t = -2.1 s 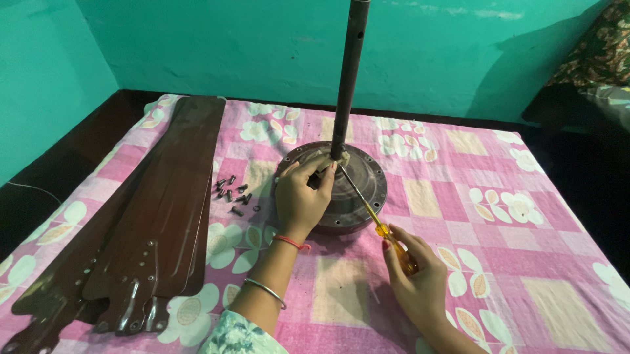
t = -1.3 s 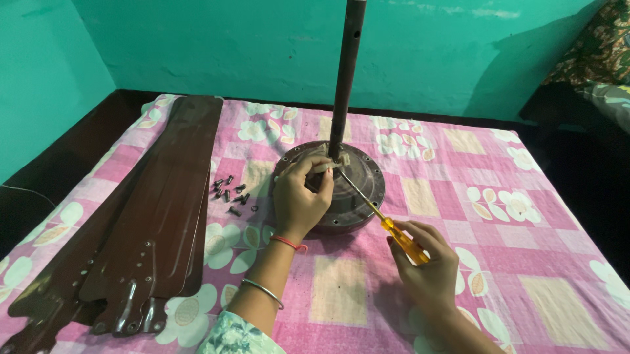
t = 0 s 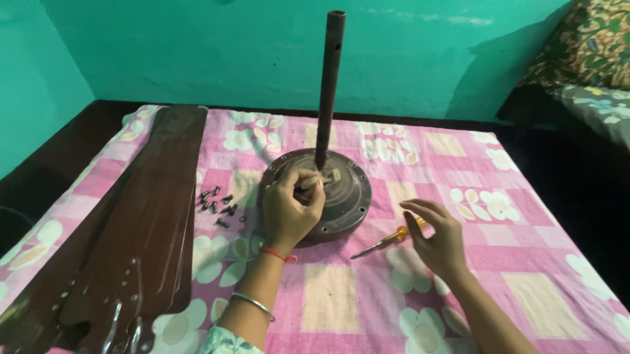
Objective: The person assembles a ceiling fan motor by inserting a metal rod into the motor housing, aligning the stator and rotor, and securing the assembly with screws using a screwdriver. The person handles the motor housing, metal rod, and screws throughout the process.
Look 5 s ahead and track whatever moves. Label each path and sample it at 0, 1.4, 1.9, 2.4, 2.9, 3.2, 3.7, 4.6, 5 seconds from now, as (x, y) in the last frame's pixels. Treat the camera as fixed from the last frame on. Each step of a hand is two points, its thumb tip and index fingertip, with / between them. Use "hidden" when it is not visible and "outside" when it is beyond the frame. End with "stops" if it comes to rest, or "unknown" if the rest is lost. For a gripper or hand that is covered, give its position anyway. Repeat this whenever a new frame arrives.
beige plastic terminal connector: (324, 178) (321, 178) (263, 177) (236, 203) (214, 225) (207, 239) (201, 236) stops
left hand: (319, 182)/(314, 177) (311, 184)/(306, 178) (260, 175)/(254, 169) (201, 181)/(198, 189) (217, 206)/(215, 218) (209, 232)/(207, 226) (191, 191)/(184, 195) (188, 163)/(186, 166) (271, 155)/(271, 157)
right hand: (406, 216)/(402, 202) (332, 198)/(342, 162) (322, 190)/(325, 184) (317, 186)/(318, 179) (304, 190)/(302, 182) (260, 200)/(254, 191) (225, 197)/(226, 197) (256, 204)/(249, 195) (331, 185)/(337, 173)

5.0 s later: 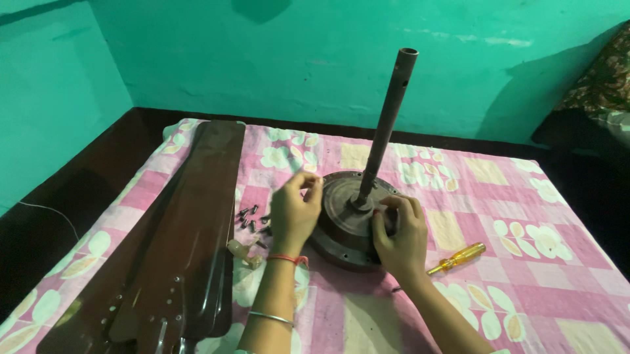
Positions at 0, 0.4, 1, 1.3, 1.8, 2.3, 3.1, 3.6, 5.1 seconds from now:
fan motor cover with metal rod and stator: (361, 199) (363, 202) (359, 198) (361, 203) (362, 198) (361, 195) (369, 189) (370, 191) (372, 198)
round motor housing with silver rotor ring: (349, 265) (354, 267) (360, 262) (368, 268) (365, 269) (377, 273) stops
left hand: (319, 179)/(318, 181) (333, 196)/(338, 186) (336, 202)/(331, 193) (351, 212)/(336, 214) (372, 201)/(362, 197) (373, 195)/(362, 201) (379, 186)/(370, 170) (379, 189)/(371, 176) (366, 184)/(363, 181)
right hand: (378, 213)/(385, 201) (389, 209)/(398, 198) (387, 199)/(384, 189) (388, 193)/(377, 186) (391, 205)/(385, 190) (387, 191)/(378, 182) (384, 180)/(376, 182) (383, 179)/(373, 183) (382, 184)/(378, 180)

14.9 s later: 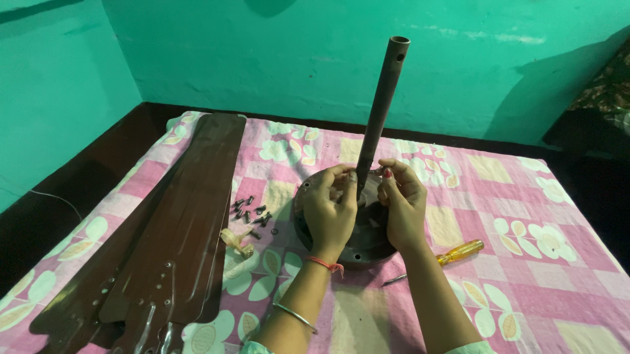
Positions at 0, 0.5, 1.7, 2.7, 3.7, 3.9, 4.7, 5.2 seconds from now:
round motor housing with silver rotor ring: (360, 265) (360, 265) (360, 265) (360, 265) (360, 265) (360, 265) (335, 246) (311, 238)
long metal bolt: (354, 170) (346, 171) (273, 206) hidden (268, 207) stops
left hand: (354, 173)/(352, 167) (336, 169)/(338, 171) (265, 192)/(262, 191) (284, 190)/(288, 192) (290, 179)/(303, 178) (289, 181)/(310, 175) (274, 178)/(308, 175) (272, 178)/(312, 172)
right hand: (386, 174)/(381, 163) (374, 178)/(371, 171) (328, 207)/(328, 197) (325, 209)/(330, 201) (375, 167)/(352, 173) (370, 153)/(351, 177) (389, 149)/(359, 179) (432, 139)/(385, 171)

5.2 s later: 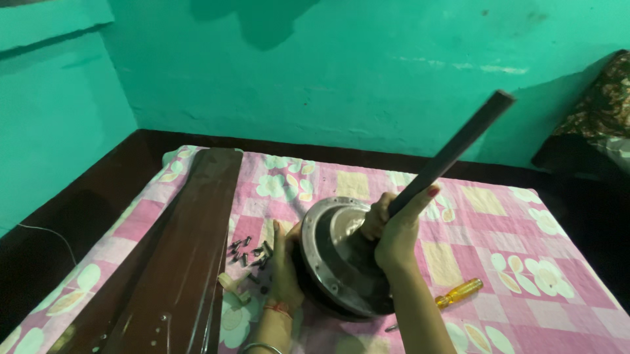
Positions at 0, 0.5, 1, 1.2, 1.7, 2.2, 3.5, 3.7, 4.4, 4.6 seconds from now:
fan motor cover with metal rod and stator: (368, 239) (434, 240) (439, 241) (447, 242) (461, 237) stops
round motor housing with silver rotor ring: (320, 300) (354, 268) (356, 265) (357, 266) (357, 266) (357, 266) (378, 270) stops
left hand: (276, 224)/(315, 215) (286, 222)/(316, 219) (295, 223)/(319, 219) (297, 223)/(319, 220) (301, 222)/(322, 220) (305, 223)/(320, 220) (474, 291)/(508, 225) (485, 287)/(503, 233) (504, 245)/(414, 219) (522, 257)/(431, 196)
right hand: (437, 192)/(390, 219) (556, 233)/(492, 230) (534, 243)/(489, 235) (523, 224)/(483, 228) (513, 206)/(478, 211) (548, 221)/(533, 233) (512, 209)/(490, 229) (512, 209)/(490, 229) (516, 211)/(491, 227) (522, 209)/(496, 224)

